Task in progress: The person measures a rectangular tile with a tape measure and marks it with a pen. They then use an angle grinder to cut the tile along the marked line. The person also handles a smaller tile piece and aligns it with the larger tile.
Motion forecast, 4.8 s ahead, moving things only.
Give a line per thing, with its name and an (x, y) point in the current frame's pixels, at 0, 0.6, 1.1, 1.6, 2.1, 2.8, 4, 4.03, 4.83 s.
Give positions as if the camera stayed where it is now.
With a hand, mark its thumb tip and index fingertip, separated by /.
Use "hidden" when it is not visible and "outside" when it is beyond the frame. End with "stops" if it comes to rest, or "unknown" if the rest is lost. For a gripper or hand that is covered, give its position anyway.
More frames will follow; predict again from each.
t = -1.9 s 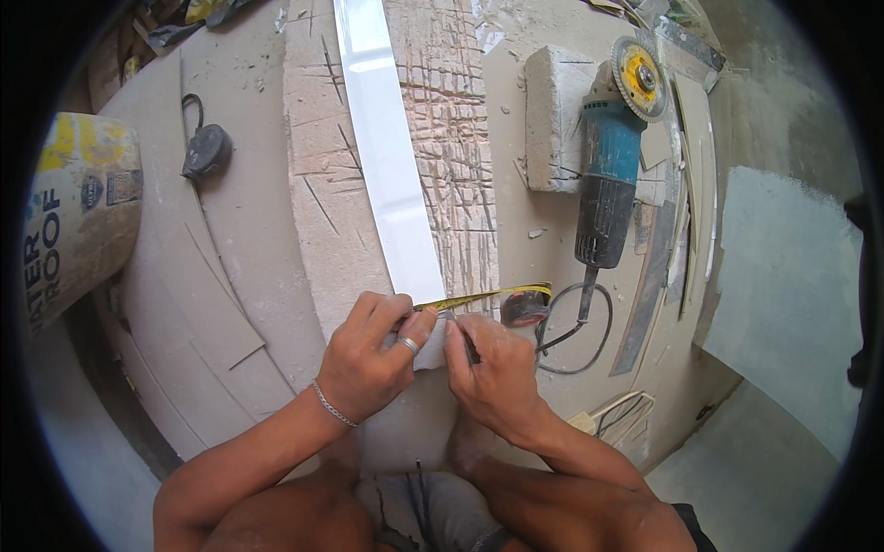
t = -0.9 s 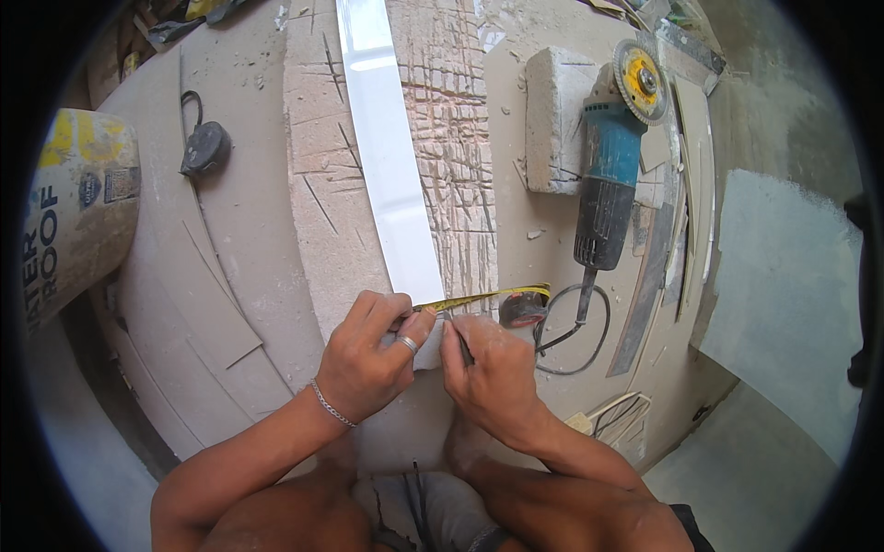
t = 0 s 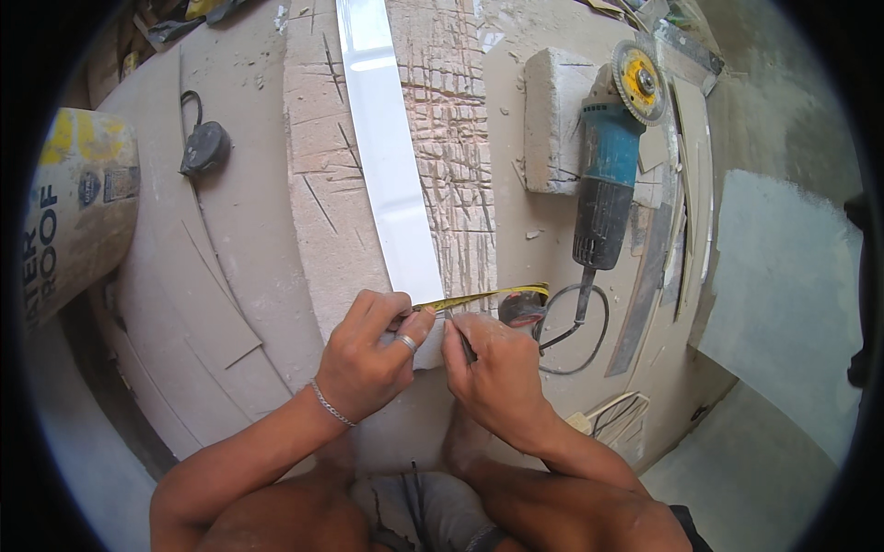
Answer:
red and black tape measure with yellow blade: (519, 306) (520, 307) (521, 306) (525, 305) (530, 291) (524, 287) (523, 308) stops
thin gray metal marking tool: (466, 344) (460, 343) (489, 349) hidden hidden (494, 325) (478, 440) (477, 440) (454, 433)
right hand: (450, 333)/(455, 334) (446, 335)/(449, 333) (462, 332)/(467, 319) (462, 323)/(466, 310) (456, 300)/(462, 288) (484, 324)/(498, 308) (448, 334)/(456, 327) (448, 334)/(456, 327) (439, 327)/(448, 326)

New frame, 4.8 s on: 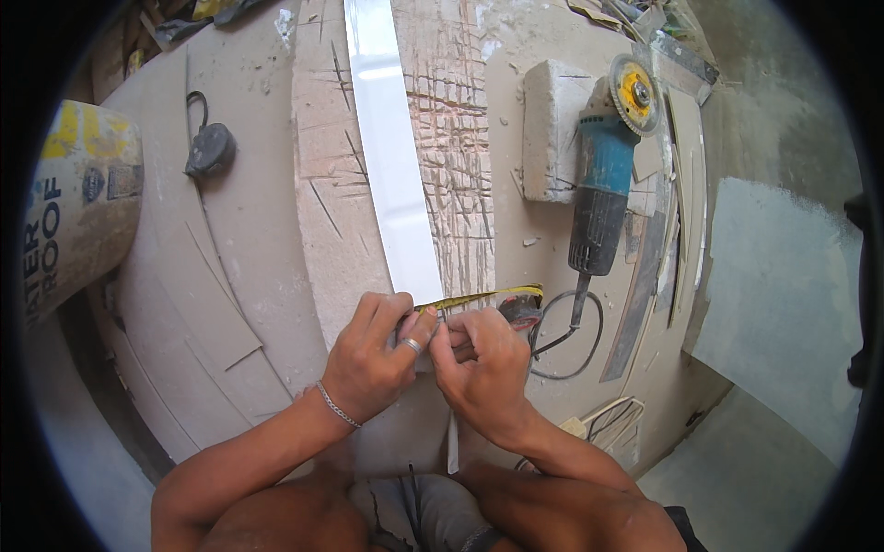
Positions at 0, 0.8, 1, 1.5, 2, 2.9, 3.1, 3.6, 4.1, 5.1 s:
red and black tape measure with yellow blade: (519, 309) (518, 310) (520, 309) (519, 309) (518, 308) (517, 306) (519, 316) (629, 117) outside (513, 9)
thin gray metal marking tool: (453, 435) (452, 432) (454, 433) (454, 433) (453, 430) (520, 391) (560, 393) (704, 188) (622, 55) hidden
left hand: (407, 331)/(430, 309) (408, 329)/(430, 311) (409, 328)/(430, 310) (407, 330)/(428, 311) (408, 328)/(429, 310) (404, 312)/(421, 306) (383, 277)/(396, 276) (330, 31)/(328, 24) (355, 6)/(353, 7) (346, 32)/(364, 25)
right hand: (438, 331)/(448, 330) (438, 330)/(447, 327) (440, 330)/(448, 327) (441, 330)/(449, 328) (438, 328)/(446, 327) (507, 315)/(529, 278) (516, 326)/(533, 304) (587, 72)/(560, 89) outside/(535, 1) (555, 9)/(572, 28)

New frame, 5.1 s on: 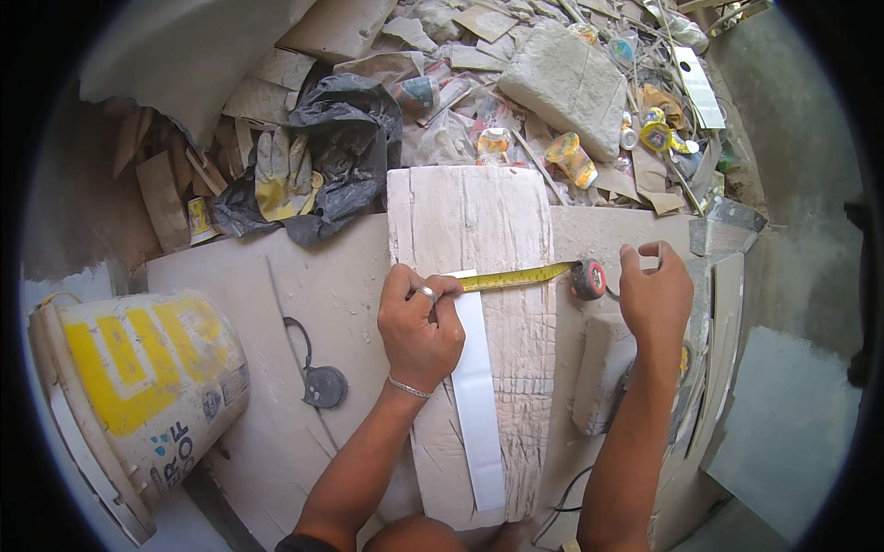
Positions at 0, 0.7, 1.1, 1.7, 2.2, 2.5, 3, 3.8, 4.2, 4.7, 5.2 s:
thin gray metal marking tool: hidden (536, 291) (539, 291) (523, 328) (503, 302) (499, 300) (487, 299) stops
left hand: (435, 294)/(451, 288) (436, 300)/(455, 293) (446, 298)/(458, 287) (448, 297)/(462, 286) (449, 303)/(464, 288) (451, 305)/(462, 292) (452, 305)/(461, 293) (460, 301)/(460, 297) (450, 302)/(460, 294) (457, 300)/(461, 296) (458, 299)/(462, 295)
right hand: (626, 255)/(636, 263) (503, 279)/(508, 284) (505, 279)/(510, 280) (515, 329)/(527, 319) (499, 311)/(498, 311) (494, 313)/(496, 303) (489, 313)/(494, 305) (481, 312)/(489, 305) stops

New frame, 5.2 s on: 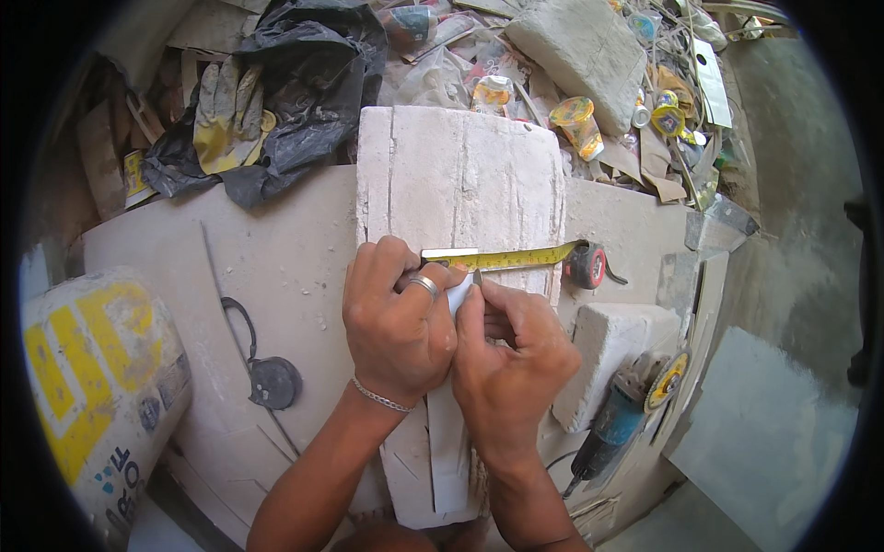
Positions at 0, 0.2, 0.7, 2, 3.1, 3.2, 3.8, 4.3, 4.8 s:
red and black tape measure with yellow blade: (586, 264) (586, 265) (586, 266) (586, 268) (603, 305) (612, 332) (595, 274) (577, 248) (545, 214)
thin gray metal marking tool: (477, 280) (477, 279) (475, 276) (475, 274) (578, 489) (585, 509) (660, 524) (621, 540) outside
left hand: (442, 282)/(447, 278) (439, 282)/(445, 278) (433, 283)/(443, 277) (437, 278)/(447, 272) (422, 227)/(438, 200) (420, 223)/(433, 183) (485, 231)/(489, 192) (543, 214)/(542, 173) (520, 224)/(547, 223)
right hand: (472, 297)/(481, 288) (472, 296)/(478, 287) (470, 295)/(476, 290) (473, 291)/(477, 287) (607, 446)/(601, 440) (624, 462)/(616, 454) (658, 535)/(653, 520) (628, 538)/(620, 531) outside

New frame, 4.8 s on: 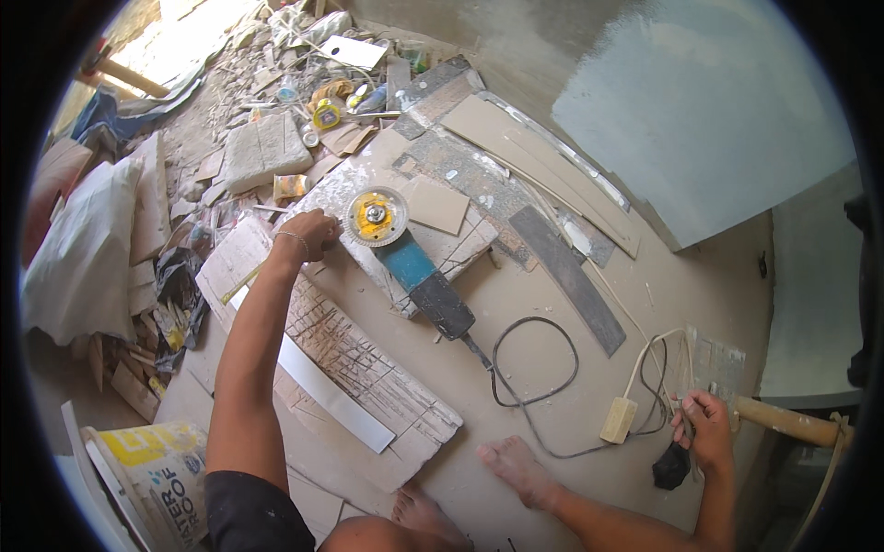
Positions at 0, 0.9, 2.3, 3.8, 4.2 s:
red and black tape measure with yellow blade: (326, 235) (229, 203) (330, 250) stops
thin gray metal marking tool: (688, 418) (672, 416) (403, 391) (409, 355) (289, 455)
left hand: (313, 253)/(325, 238) (243, 193)/(230, 188) (383, 395)/(390, 396) outside outside
right hand: (686, 399)/(674, 401) (672, 402)/(660, 404) (412, 390)/(437, 393) (400, 357)/(427, 358) (312, 491)/(282, 462)

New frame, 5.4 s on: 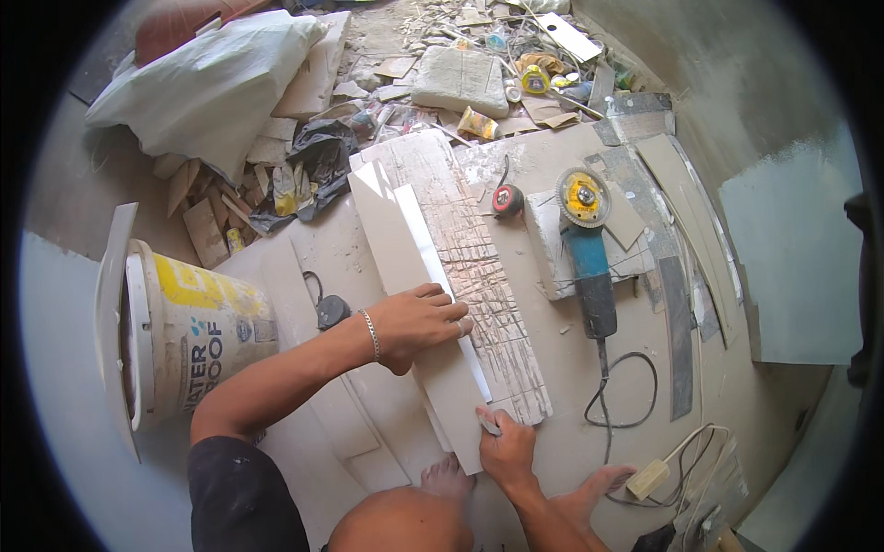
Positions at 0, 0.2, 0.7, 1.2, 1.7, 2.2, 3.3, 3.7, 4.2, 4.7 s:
thin gray metal marking tool: (489, 425) (482, 417) (466, 432) (464, 445) (474, 450) (474, 447) (476, 446) (470, 445) (462, 445) (465, 450)
long beige tile plank: (425, 317) (427, 300) (420, 269) (416, 250) (414, 246) (415, 246) (424, 269) (434, 276) (440, 291) (445, 293)
left hand: (407, 349)/(463, 326) (410, 331)/(463, 316) (392, 204)/(374, 167) (400, 200)/(374, 169) (403, 201)/(379, 166) (399, 205)/(378, 167) (423, 287)/(409, 212) (414, 293)/(403, 220) stops
right hand: (483, 418)/(485, 418) (474, 405)/(479, 413) (443, 433)/(491, 402) (448, 446)/(490, 407) (457, 445)/(495, 405) (456, 443)/(491, 402) (452, 439)/(489, 400) (450, 438)/(490, 400) (448, 439)/(494, 406) (453, 437)/(496, 407)

